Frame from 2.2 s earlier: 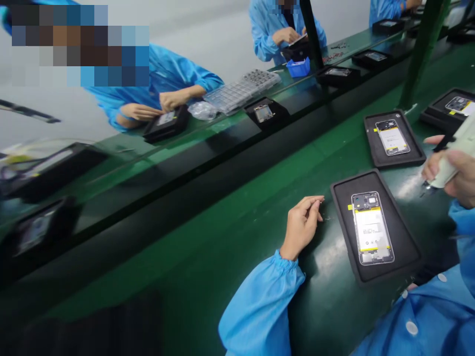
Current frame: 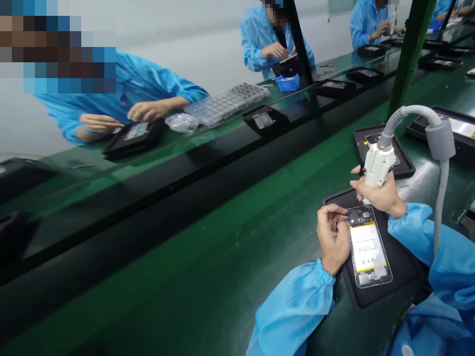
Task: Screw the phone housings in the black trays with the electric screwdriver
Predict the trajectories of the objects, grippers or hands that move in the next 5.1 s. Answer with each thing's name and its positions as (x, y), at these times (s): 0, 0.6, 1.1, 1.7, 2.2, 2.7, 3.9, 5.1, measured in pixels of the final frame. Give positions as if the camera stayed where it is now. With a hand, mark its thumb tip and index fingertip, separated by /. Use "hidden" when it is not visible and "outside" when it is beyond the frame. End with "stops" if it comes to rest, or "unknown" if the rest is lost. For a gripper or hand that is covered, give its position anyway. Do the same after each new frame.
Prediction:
white electric screwdriver: (379, 163) (377, 172) (465, 173) (472, 183) (441, 182) stops
phone housing with yellow tab: (367, 245) (368, 245) (378, 226) (369, 237) (367, 240) (367, 240) (364, 233) (357, 254)
phone housing with yellow tab: (377, 144) (377, 144) (377, 144) (377, 144) (377, 144) (378, 150) (379, 149) (390, 161)
left hand: (341, 218)/(339, 211) (342, 218)/(340, 209) (361, 206)/(351, 195) (362, 215)/(352, 203) (286, 206)/(278, 194) (352, 233)/(341, 212) (375, 245)/(361, 214) (343, 278)/(333, 272)
right hand: (350, 181)/(352, 175) (352, 188)/(354, 184) (407, 177)/(409, 167) (444, 178)/(435, 169) (452, 169)/(426, 162) (381, 154)/(384, 152) (372, 162)/(381, 157) (400, 170)/(398, 167)

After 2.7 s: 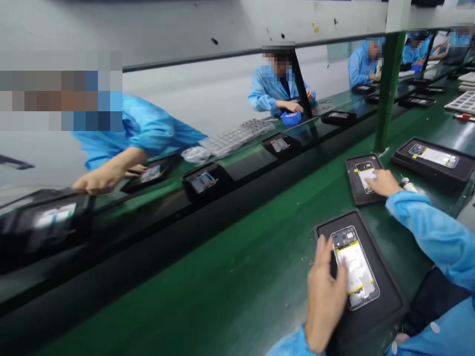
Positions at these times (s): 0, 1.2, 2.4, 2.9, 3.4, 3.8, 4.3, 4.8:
phone housing with yellow tab: (355, 267) (353, 259) (345, 281) (348, 277) (356, 278) (343, 282) (345, 270) (351, 267)
phone housing with yellow tab: (367, 176) (368, 175) (376, 187) (380, 187) stops
left hand: (339, 259)/(330, 238) (364, 271)/(350, 240) (329, 306)/(322, 301) (347, 320)/(344, 336) (353, 318)/(342, 315) (363, 311)/(342, 276) (348, 292)/(333, 272) (355, 288)/(340, 268)
right hand: (370, 180)/(373, 178) (362, 188)/(371, 182) (386, 195)/(386, 192) (345, 277)/(350, 248) (349, 279)/(363, 274) (337, 292)/(352, 296) (364, 265)/(365, 277) (365, 269)/(369, 285)

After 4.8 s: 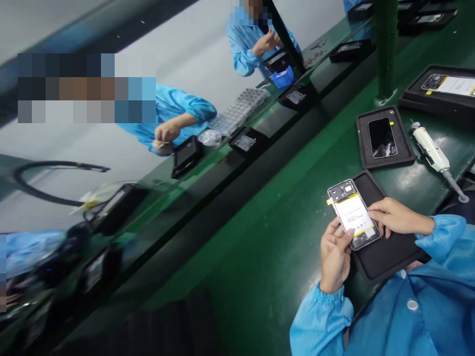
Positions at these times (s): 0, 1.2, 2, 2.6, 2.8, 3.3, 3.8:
phone housing with yellow tab: (353, 214) (355, 217) (368, 201) (361, 208) (363, 211) (361, 210) (363, 219)
phone housing with yellow tab: (382, 137) (382, 137) (394, 126) (389, 133) (388, 131) (377, 129) (382, 132)
left hand: (356, 229)/(344, 215) (351, 222)/(347, 214) (395, 228)/(393, 206) (379, 214)/(368, 195) (373, 217)/(367, 196) (375, 223)/(364, 194) (354, 240)/(342, 225)
right hand: (367, 214)/(371, 226) (372, 177)/(375, 182) (393, 127)/(391, 132) (400, 133)/(392, 137) (396, 130)/(387, 135) (387, 126)/(383, 128) (381, 165)/(385, 162)

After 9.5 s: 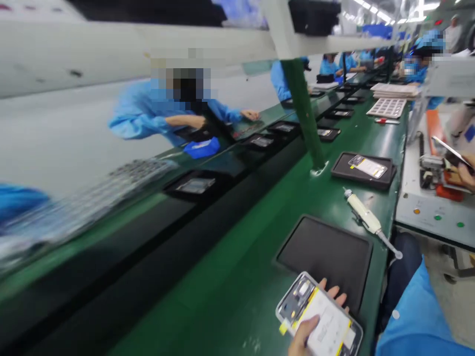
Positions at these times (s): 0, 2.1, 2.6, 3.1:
phone housing with yellow tab: (454, 154) (467, 148) stops
right hand: (458, 165)/(457, 162) (457, 199)/(461, 208) (458, 219)/(466, 229) (428, 206)/(431, 205)

